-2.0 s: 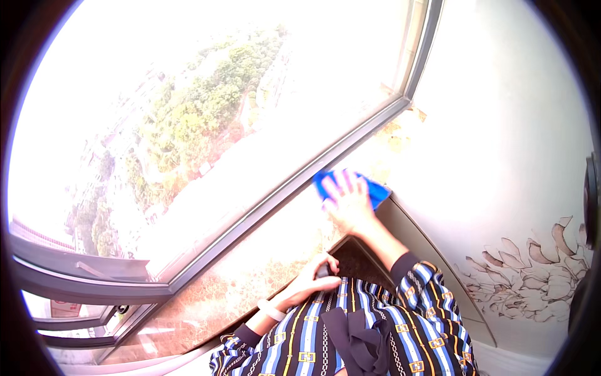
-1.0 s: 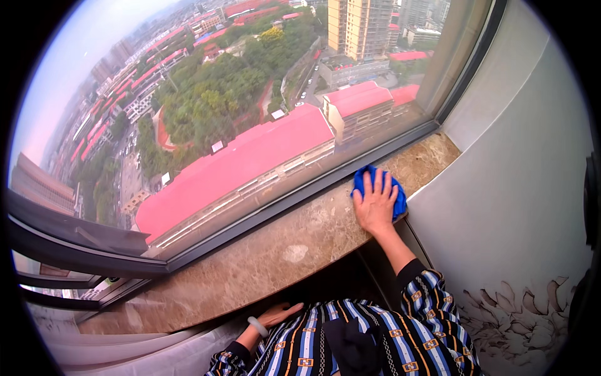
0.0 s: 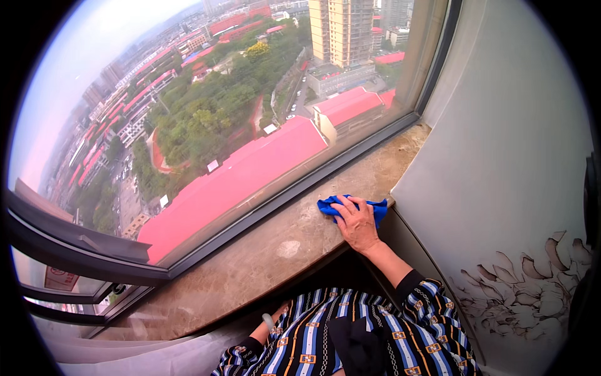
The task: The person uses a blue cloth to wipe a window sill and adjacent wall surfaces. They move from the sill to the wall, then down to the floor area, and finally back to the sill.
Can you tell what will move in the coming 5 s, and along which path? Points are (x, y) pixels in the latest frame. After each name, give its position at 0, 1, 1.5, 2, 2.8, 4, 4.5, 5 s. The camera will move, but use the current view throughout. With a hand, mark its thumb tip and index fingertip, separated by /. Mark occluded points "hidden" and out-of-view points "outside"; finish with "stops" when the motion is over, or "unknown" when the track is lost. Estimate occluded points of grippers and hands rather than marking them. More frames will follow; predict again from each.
blue cleaning cloth: (353, 209) (433, 184) (425, 223) (433, 226) (509, 195) (495, 185) (477, 218) (492, 217)
left hand: (292, 310)/(293, 301) (305, 304)/(305, 304) (306, 303)/(307, 300) (388, 252)/(401, 230) (470, 138)/(471, 97) (452, 142)/(466, 123) (468, 160)/(485, 139) (495, 166)/(520, 148)
right hand: (338, 219)/(334, 205) (421, 183)/(417, 162) (421, 233)/(412, 213) (427, 239)/(417, 216) (495, 202)/(500, 180) (473, 193)/(478, 167) (454, 218)/(461, 195) (465, 218)/(470, 194)

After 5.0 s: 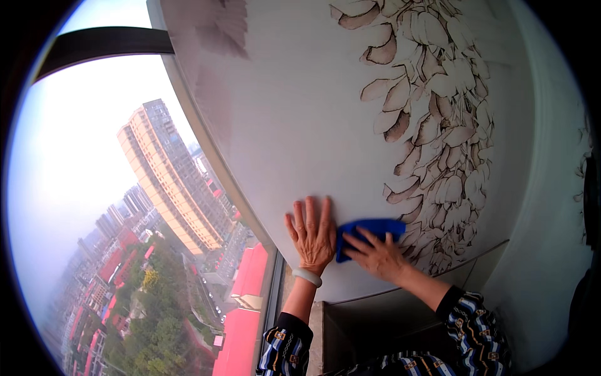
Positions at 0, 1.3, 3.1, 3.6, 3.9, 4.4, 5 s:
blue cleaning cloth: (368, 236) (387, 234) (393, 237) (411, 240) (458, 164) (430, 215) (436, 208)
right hand: (358, 259)/(342, 248) (379, 254)/(368, 243) (385, 256)/(373, 243) (395, 261)/(391, 245) (431, 182)/(443, 156) (420, 244)/(412, 228) (430, 237)/(420, 221)

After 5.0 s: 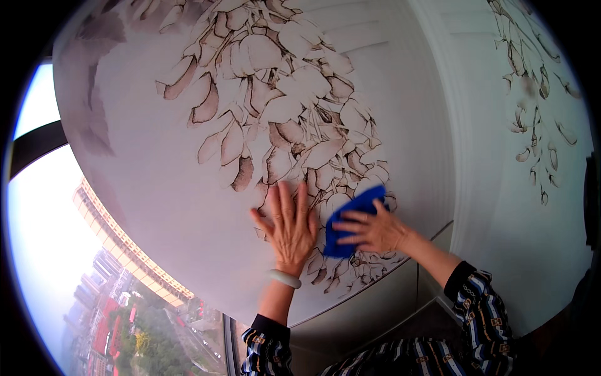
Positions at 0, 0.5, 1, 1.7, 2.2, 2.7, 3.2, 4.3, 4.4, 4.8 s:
blue cleaning cloth: (353, 219) (384, 228) (390, 163) (412, 165) (426, 111) (423, 146) (418, 204) (431, 157) (417, 207) (437, 110)
left hand: (309, 211)/(300, 184) (353, 185)/(337, 156) (353, 186)/(332, 156) (403, 173)/(385, 142) (391, 190)/(394, 163) (389, 188)/(395, 162) unknown
right hand: (356, 248)/(337, 238) (386, 249)/(371, 242) (373, 191)/(370, 166) (400, 194)/(396, 172) (413, 134)/(410, 111) (416, 172)/(409, 151) (419, 227)/(409, 220) (416, 178)/(419, 155) (412, 230)/(405, 216) (428, 132)/(427, 108)

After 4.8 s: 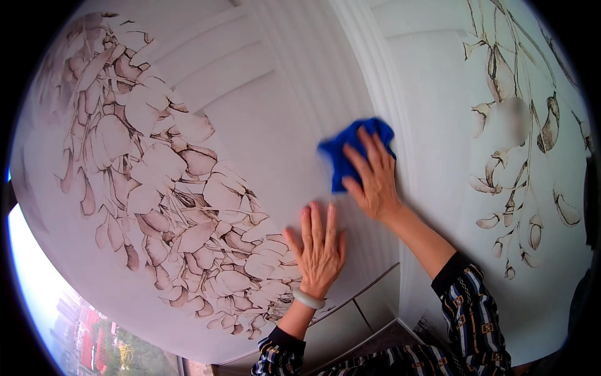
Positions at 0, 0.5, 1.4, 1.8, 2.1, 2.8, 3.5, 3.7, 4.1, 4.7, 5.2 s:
blue cleaning cloth: (357, 152) (379, 201) (419, 109) (442, 196) (475, 135) (504, 176) (495, 222) (494, 259) (520, 197) (433, 147) (376, 189)
left hand: (339, 235)/(329, 207) (347, 247)/(345, 220) (368, 229)/(365, 200) (420, 232)/(407, 194) (443, 215)/(413, 165) (447, 237)/(420, 174) (456, 241)/(438, 173) (456, 241)/(438, 175) (451, 240)/(437, 182) (434, 236)/(408, 205) (339, 282)/(325, 260)
right hand: (342, 182)/(342, 150) (374, 224)/(367, 207) (409, 141)/(393, 107) (433, 223)/(422, 192) (459, 167)/(447, 125) (489, 204)/(479, 169) (482, 250)/(476, 218) (486, 281)/(475, 258) (499, 221)/(499, 185) (437, 174)/(419, 141) (365, 212)/(369, 184)

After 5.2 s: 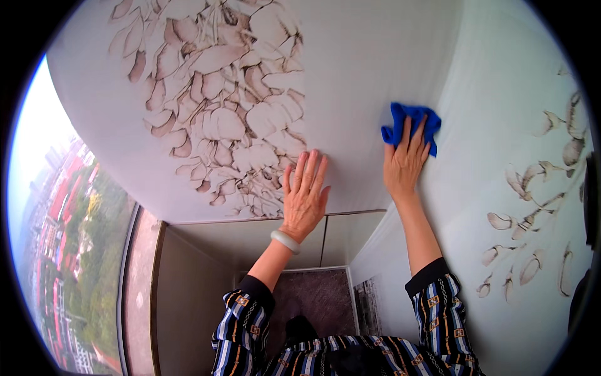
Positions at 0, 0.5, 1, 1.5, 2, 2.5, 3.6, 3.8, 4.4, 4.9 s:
blue cleaning cloth: (411, 127) (363, 213) (312, 222) (266, 224) (270, 206) (268, 219) (202, 235) (184, 229) (216, 237) (218, 232)
left hand: (325, 190)/(326, 159) (305, 235)/(302, 214) (283, 240)/(280, 219) (259, 244)/(253, 223) (245, 250)/(243, 229) (177, 253)/(162, 227) (167, 238)/(156, 229) (164, 238)/(155, 233) (150, 201)/(141, 194) (158, 208)/(150, 198)
right hand: (389, 140)/(408, 118) (361, 221)/(370, 207) (315, 227)/(309, 220) (268, 231)/(257, 222) (269, 219)/(259, 206) (274, 221)/(259, 220) (206, 243)/(196, 239) (185, 242)/(174, 235) (216, 241)/(205, 239) (221, 236)/(209, 233)

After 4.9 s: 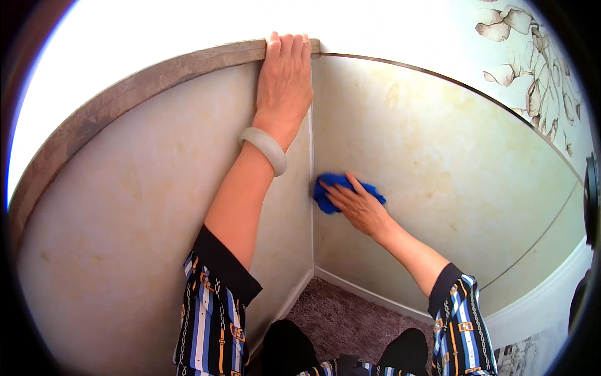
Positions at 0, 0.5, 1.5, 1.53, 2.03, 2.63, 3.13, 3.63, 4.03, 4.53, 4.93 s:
blue cleaning cloth: (345, 192) (355, 149) (351, 86) (351, 82) (343, 245) (332, 246) (351, 189) (351, 215) (347, 253) (347, 186) (363, 244)
left hand: (295, 64)/(297, 36) (287, 67)/(278, 37) (347, 243)/(326, 228) (346, 245)/(325, 231) (343, 265)/(330, 246) (343, 276)/(330, 265) (337, 273)/(327, 260) (337, 273)/(331, 258) (346, 271)/(344, 260) (341, 268)/(333, 258) (343, 269)/(336, 258)
right hand: (346, 201)/(331, 184) (352, 175)/(339, 151) (336, 131)/(326, 102) (333, 115)/(327, 81) (351, 256)/(339, 247) (338, 259)/(326, 247) (349, 204)/(337, 188) (352, 230)/(337, 214) (351, 269)/(338, 256) (346, 207)/(334, 187) (370, 258)/(357, 246)

